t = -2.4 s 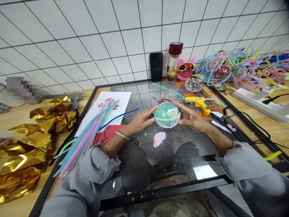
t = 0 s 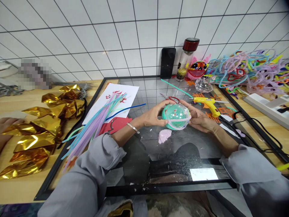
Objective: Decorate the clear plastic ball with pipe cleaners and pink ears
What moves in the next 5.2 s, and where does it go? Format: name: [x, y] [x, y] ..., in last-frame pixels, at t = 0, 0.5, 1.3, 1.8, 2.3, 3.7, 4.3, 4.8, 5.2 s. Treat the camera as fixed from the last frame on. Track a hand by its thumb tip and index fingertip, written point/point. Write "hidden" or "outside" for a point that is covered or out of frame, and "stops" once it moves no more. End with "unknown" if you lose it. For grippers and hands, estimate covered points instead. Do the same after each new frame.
clear plastic ball with green and pink pipe cleaners: [176, 117] [175, 116] [177, 115] [178, 115] [178, 114] [173, 109] [172, 108] [173, 106] [172, 105]
gold foil paper with brown backing: [121, 210] [121, 210] [121, 210] [121, 210] [121, 210] outside [171, 156] [168, 167] [169, 165]
left hand: [169, 124]/[175, 104] [170, 123]/[174, 102] [169, 121]/[174, 102] [171, 120]/[176, 103] [172, 125]/[177, 100] [170, 118]/[169, 95] [169, 118]/[168, 95] [167, 114]/[167, 93] [167, 116]/[168, 93]
right hand: [186, 122]/[179, 101] [186, 120]/[179, 102] [178, 117]/[178, 100] [173, 118]/[180, 101] [174, 117]/[181, 101] unknown

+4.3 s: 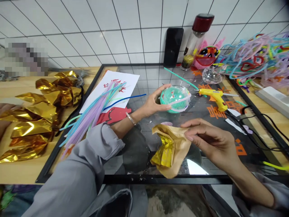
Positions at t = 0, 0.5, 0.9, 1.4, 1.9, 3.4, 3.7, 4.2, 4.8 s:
gold foil paper with brown backing: [171, 149] [167, 162] [169, 161] [168, 161] [171, 162] outside outside [117, 207] [128, 189]
right hand: [187, 136]/[185, 138] [182, 154]/[173, 144] [186, 161]/[175, 143] [187, 158]/[174, 143] [191, 170]/[172, 173] [124, 210]/outside [113, 213]/outside outside [204, 80]/[193, 77]

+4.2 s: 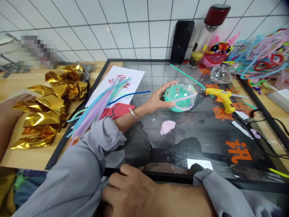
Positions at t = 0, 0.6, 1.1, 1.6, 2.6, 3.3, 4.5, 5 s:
clear plastic ball with green and pink pipe cleaners: [180, 98] [182, 102] [182, 101] [183, 101] [184, 103] stops
gold foil paper with brown backing: [118, 198] [129, 183] hidden hidden hidden hidden hidden hidden
left hand: [175, 108]/[178, 81] [174, 113]/[178, 87] [174, 111]/[179, 87] [171, 109]/[175, 93] [172, 110]/[176, 95] [173, 107]/[177, 93] [173, 105]/[172, 107] [173, 110]/[172, 106]
right hand: [100, 210]/[115, 212] [213, 80]/[201, 75] [188, 110]/[187, 89] [182, 114]/[190, 89] [183, 118]/[187, 91] [185, 116]/[187, 91] stops

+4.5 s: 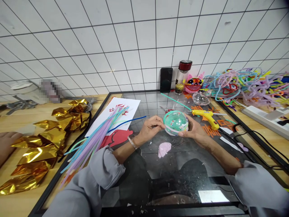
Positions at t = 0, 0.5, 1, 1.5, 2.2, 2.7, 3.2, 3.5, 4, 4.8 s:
clear plastic ball with green and pink pipe cleaners: [176, 123] [176, 123] [175, 124] [173, 127] [172, 128] [172, 128] [174, 125] [174, 126] stops
left hand: [165, 127]/[165, 129] [167, 132]/[165, 128] [168, 130]/[163, 120] [166, 140]/[171, 114] [166, 141]/[170, 115] [167, 141]/[171, 116] [170, 134]/[171, 112] [170, 136]/[170, 114] [170, 140]/[170, 114] [168, 139]/[172, 115]
right hand: [177, 134]/[177, 114] [177, 135]/[177, 114] [178, 136]/[176, 114] [178, 141]/[174, 116] [177, 140]/[174, 116] [178, 140]/[174, 114] [181, 133]/[176, 114] [180, 135]/[175, 114] stops

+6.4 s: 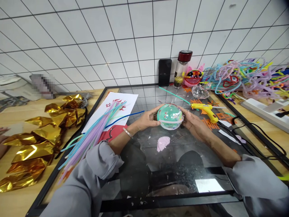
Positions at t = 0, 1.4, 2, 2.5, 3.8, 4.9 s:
left hand: [162, 125]/[166, 105] [160, 122]/[162, 106] stops
right hand: [186, 112]/[175, 106] [179, 120]/[175, 107] [177, 122]/[175, 106] stops

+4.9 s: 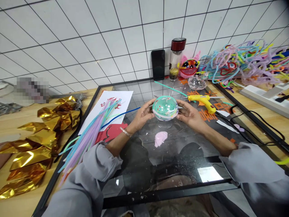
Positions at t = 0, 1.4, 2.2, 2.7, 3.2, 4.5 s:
left hand: [156, 115]/[157, 100] [165, 124]/[158, 98] [165, 123]/[158, 98] unknown
right hand: [174, 116]/[173, 101] [175, 114]/[172, 112] [177, 112]/[172, 111] [176, 113]/[170, 110] [174, 111]/[171, 111] [173, 111]/[170, 105]

